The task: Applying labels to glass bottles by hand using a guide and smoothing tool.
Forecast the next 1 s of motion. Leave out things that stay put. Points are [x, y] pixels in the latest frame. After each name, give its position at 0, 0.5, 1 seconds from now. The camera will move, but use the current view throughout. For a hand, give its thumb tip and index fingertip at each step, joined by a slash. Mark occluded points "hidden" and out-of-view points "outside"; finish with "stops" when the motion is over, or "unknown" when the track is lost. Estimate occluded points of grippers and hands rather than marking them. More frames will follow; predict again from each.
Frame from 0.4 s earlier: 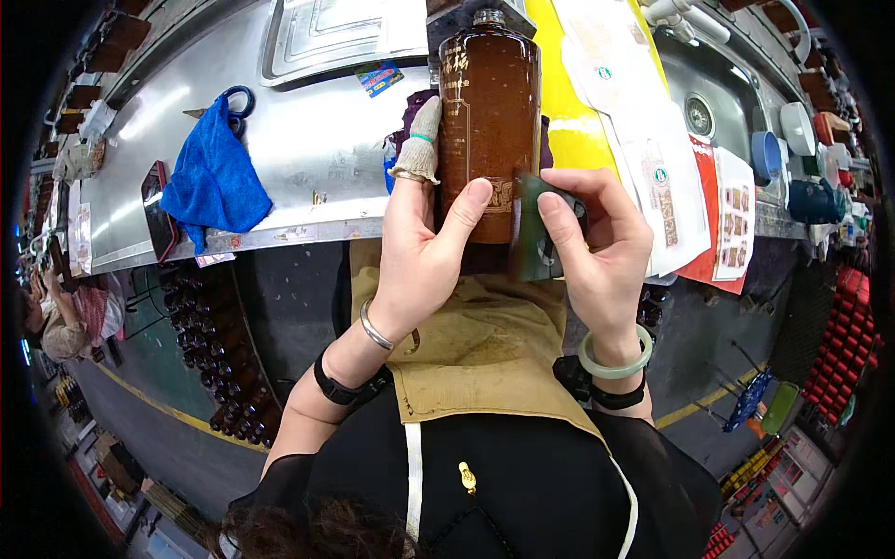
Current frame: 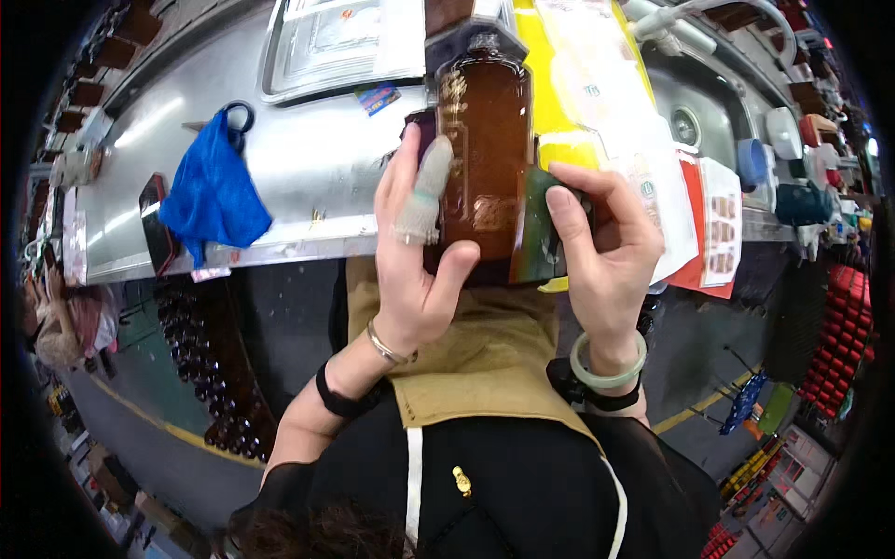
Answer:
dark green smoothing scraper: [545, 224] [564, 204] [577, 199]
left hand: [487, 245]/[450, 153] [464, 247]/[454, 193] [463, 243]/[475, 219]
right hand: [544, 197]/[547, 175] [568, 193]/[572, 160] [577, 200]/[587, 154]

